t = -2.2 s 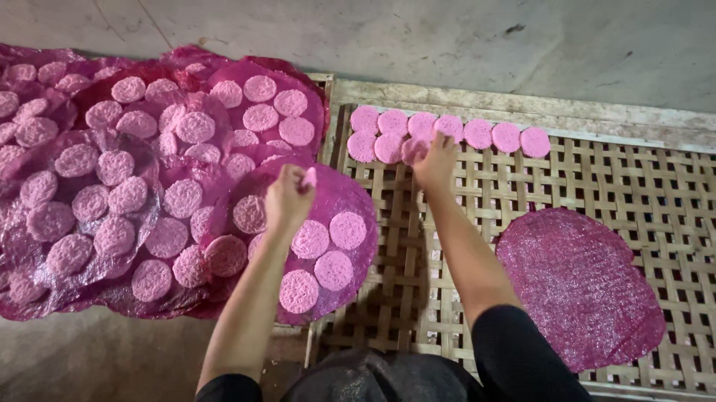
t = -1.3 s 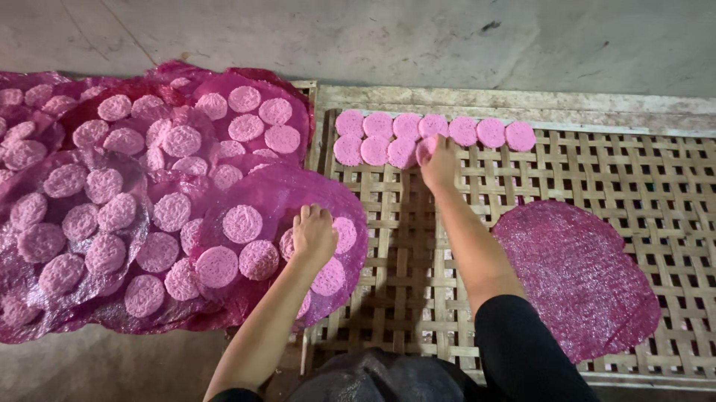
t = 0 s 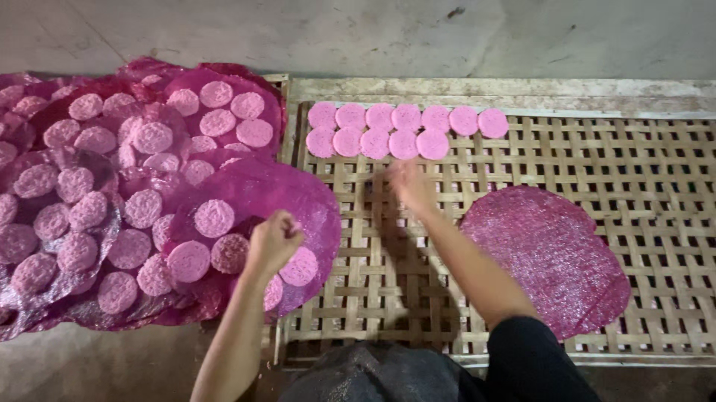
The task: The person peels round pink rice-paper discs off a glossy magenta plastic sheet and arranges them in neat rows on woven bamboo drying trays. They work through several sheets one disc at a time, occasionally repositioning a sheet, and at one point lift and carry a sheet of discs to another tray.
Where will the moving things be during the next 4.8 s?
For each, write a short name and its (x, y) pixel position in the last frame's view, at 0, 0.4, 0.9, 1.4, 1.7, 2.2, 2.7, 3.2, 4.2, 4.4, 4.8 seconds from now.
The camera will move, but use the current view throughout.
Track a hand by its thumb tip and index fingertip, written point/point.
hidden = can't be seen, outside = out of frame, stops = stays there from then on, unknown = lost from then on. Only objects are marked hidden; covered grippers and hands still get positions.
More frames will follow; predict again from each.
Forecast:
pink rice-paper disc: (291, 229) (434, 175) (459, 147) (462, 153) stops
pink rice-paper disc: (299, 266) (303, 267) (308, 269) (422, 213) (493, 151) (490, 149) (483, 156) stops
pink rice-paper disc: (214, 218) (214, 218) (214, 218) (214, 218) (214, 218) (214, 218) (219, 218) (253, 184) (322, 173) (315, 176) (316, 177)
pink rice-paper disc: (229, 254) (229, 254) (229, 254) (229, 254) (229, 254) (229, 254) (229, 254) (229, 254) (186, 245) (195, 235) (313, 213)
glossy magenta plastic sheet: (255, 237) (255, 237) (255, 237) (255, 237) (255, 237) (255, 237) (264, 234) (252, 244) (209, 251) stops
left hand: (302, 235)/(296, 228) (335, 250)/(319, 226) (298, 266)/(292, 257) (401, 250)/(386, 228) (351, 271)/(341, 254) (244, 295)/(229, 285) (182, 266)/(156, 255) (175, 278)/(173, 270) (181, 245)/(162, 233) (204, 242)/(188, 227) (178, 240)/(147, 230)
right hand: (393, 168)/(389, 175) (439, 176)/(442, 165) (461, 141)/(475, 123) (437, 196)/(424, 197) (495, 138)/(495, 126) (471, 151)/(487, 132) (233, 238)/(230, 224) (264, 187)/(263, 186) (321, 173)/(328, 152) (304, 182)/(314, 163) (312, 206)/(311, 197)

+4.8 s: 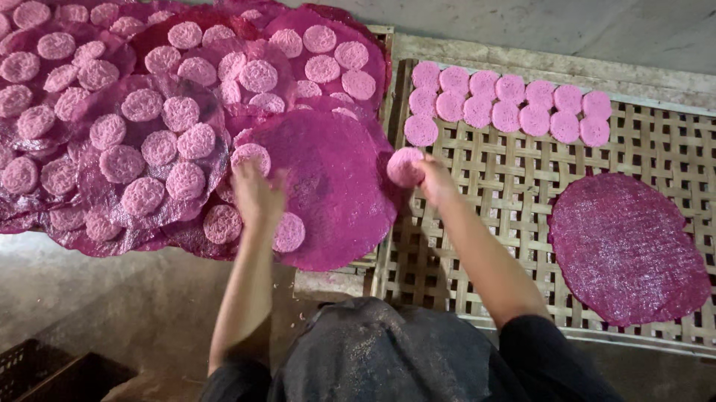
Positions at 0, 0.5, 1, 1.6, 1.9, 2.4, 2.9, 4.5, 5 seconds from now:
pink rice-paper disc: (405, 166) (415, 155) stops
pink rice-paper disc: (251, 161) (255, 159) (357, 193) (409, 190) stops
pink rice-paper disc: (286, 232) (286, 232) (286, 232) (286, 232) (286, 232) (260, 234) (346, 247) (409, 220) (409, 220)
pink rice-paper disc: hidden hidden hidden hidden hidden hidden hidden (355, 194) (406, 232)
glossy magenta plastic sheet: (317, 188) (317, 188) (334, 184) (295, 179) (295, 179) (295, 179) (302, 189) hidden (642, 245)
left hand: (286, 172)/(258, 158) (252, 160)/(242, 156) (345, 215)/(319, 175) (219, 171)/(183, 154) (265, 221)/(244, 202) (267, 230)/(249, 223) (332, 258)/(306, 235) (344, 197)/(336, 187) (391, 246)/(381, 221)
right hand: (409, 159)/(405, 151) (416, 158)/(427, 130) (362, 190)/(358, 180) (421, 186)/(417, 173) (425, 182)/(427, 165) (349, 236)/(344, 229) (358, 233)/(354, 225) unknown

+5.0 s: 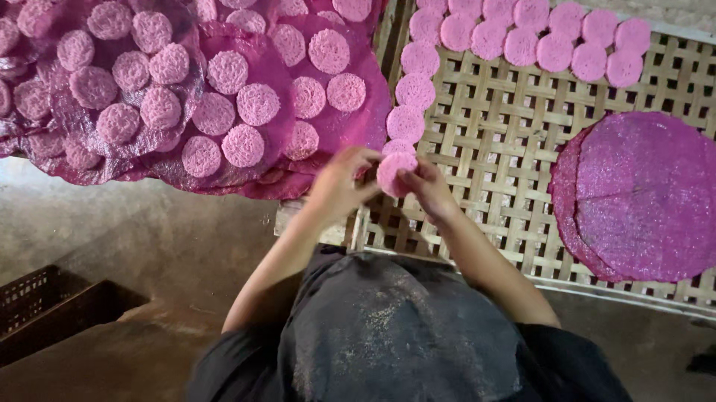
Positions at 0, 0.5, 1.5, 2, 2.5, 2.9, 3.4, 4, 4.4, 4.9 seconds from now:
pink rice-paper disc: (396, 174) (388, 195) stops
pink rice-paper disc: (243, 145) (248, 143) (376, 232) (381, 229) stops
pink rice-paper disc: (227, 71) (227, 71) (227, 71) (227, 71) (227, 71) (227, 71) (313, 86) (455, 70) stops
pink rice-paper disc: (257, 104) (257, 104) (257, 104) (257, 104) (257, 104) (257, 104) (257, 104) (257, 104) (342, 124) (402, 119)
glossy magenta plastic sheet: (229, 109) (229, 109) (229, 109) (227, 112) (218, 101) (285, 125) stops
left hand: (375, 186)/(366, 158) (247, 139)/(229, 125) (348, 214)/(342, 199) (293, 125)/(275, 103) (270, 99)/(271, 94) (332, 110)/(324, 92) (308, 85)/(292, 69) (345, 113)/(334, 81) (331, 118)/(323, 107) (386, 129)/(374, 104)
right hand: (398, 171)/(394, 167) (396, 187)/(399, 173) (382, 229)/(378, 209) (407, 208)/(411, 189) (444, 199)/(450, 181) (423, 185)/(426, 164) (375, 131)/(372, 120) (454, 56)/(451, 50) (453, 57)/(461, 34) (419, 110)/(407, 118)

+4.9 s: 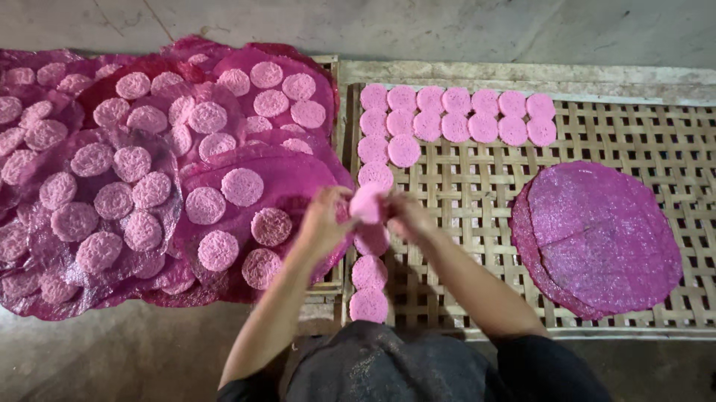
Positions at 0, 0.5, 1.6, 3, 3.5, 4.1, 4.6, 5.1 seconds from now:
pink rice-paper disc: (368, 203) (403, 176) stops
pink rice-paper disc: (242, 186) (243, 186) (403, 207) stops
pink rice-paper disc: (272, 226) (272, 226) (275, 224) (402, 238) stops
pink rice-paper disc: (262, 269) (262, 269) (262, 269) (278, 273) (400, 277) (403, 270) stops
pink rice-paper disc: (218, 250) (218, 250) (218, 250) (218, 250) (220, 246) (310, 266) (404, 312) (406, 303)
left hand: (355, 214)/(341, 194) (234, 187)/(215, 177) (266, 218)/(254, 211) (287, 277)/(283, 270) (225, 251)/(202, 236) (317, 286)/(311, 272) (235, 233)/(211, 222) (207, 204)/(197, 205)
right hand: (382, 191)/(373, 198) (403, 173)/(412, 154) (407, 202)/(412, 186) (395, 249)/(397, 234) (408, 274)/(404, 264) (398, 274)/(388, 266) (408, 316)/(405, 293) (402, 287)/(405, 264)

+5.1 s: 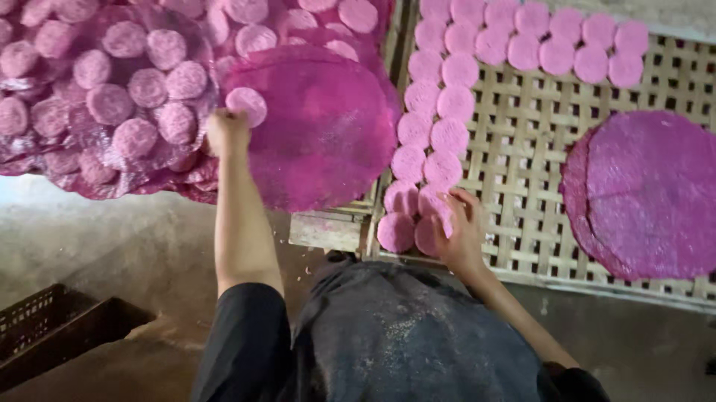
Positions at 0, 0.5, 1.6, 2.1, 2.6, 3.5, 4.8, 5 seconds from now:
pink rice-paper disc: (246, 107) (427, 120) (490, 76) stops
pink rice-paper disc: hidden hidden hidden (315, 105) (318, 105) (482, 107) (488, 109) (488, 109)
pink rice-paper disc: hidden hidden hidden (354, 98) (354, 98) (359, 96) (481, 143) (482, 139)
glossy magenta plastic sheet: (308, 134) (308, 134) (312, 128) (485, 158) (665, 189) stops
left hand: (240, 107)/(229, 107) (414, 162)/(403, 132) (383, 150)/(374, 140) (316, 115)/(304, 98) (318, 107)/(311, 86) (365, 96)/(347, 71) (305, 149)/(300, 132) (307, 146)/(299, 133)
right hand: (433, 217)/(440, 194) (437, 111)/(425, 112) (377, 104)/(392, 111) unknown

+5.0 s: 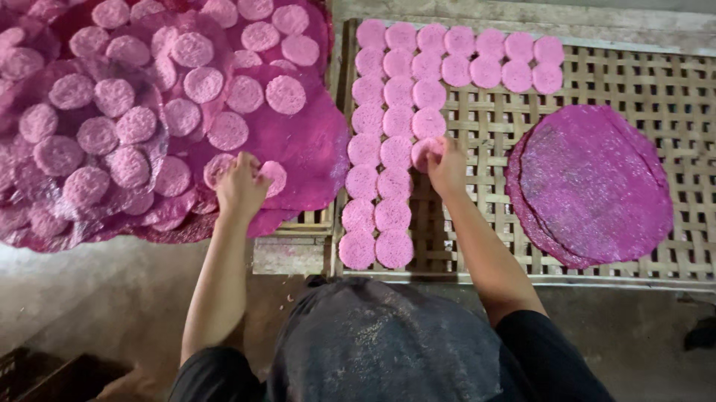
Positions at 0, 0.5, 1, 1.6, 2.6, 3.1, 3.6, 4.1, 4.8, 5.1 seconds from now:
pink rice-paper disc: (270, 179) (403, 197) (424, 187) stops
pink rice-paper disc: (220, 172) (220, 172) (225, 171) (437, 214) (429, 219) stops
pink rice-paper disc: (227, 131) (227, 131) (227, 131) (227, 131) (410, 210) (423, 260) (423, 257) stops
pink rice-paper disc: (285, 95) (285, 95) (285, 95) (285, 95) (285, 95) (285, 95) (285, 95) (285, 95) (395, 72) (467, 99)
pink rice-paper disc: (244, 94) (244, 94) (244, 94) (244, 94) (244, 94) (244, 94) (244, 94) (244, 94) (244, 94) (256, 84)
left hand: (263, 177)/(254, 165) (306, 189)/(290, 169) (222, 173)/(207, 164) (310, 177)/(300, 159) (398, 229)/(400, 200) (382, 276)/(388, 262) (381, 283)/(388, 274) (287, 151)/(281, 139) (251, 101)/(237, 101) (252, 85)/(232, 78)
right hand: (429, 149)/(440, 132) (414, 193)/(413, 181) (426, 182)/(433, 167) (441, 213)/(440, 199) (428, 210)/(414, 203) (432, 266)/(431, 241) (429, 258)/(434, 239) (337, 163)/(335, 143) (393, 81)/(395, 69) (466, 83)/(477, 73)

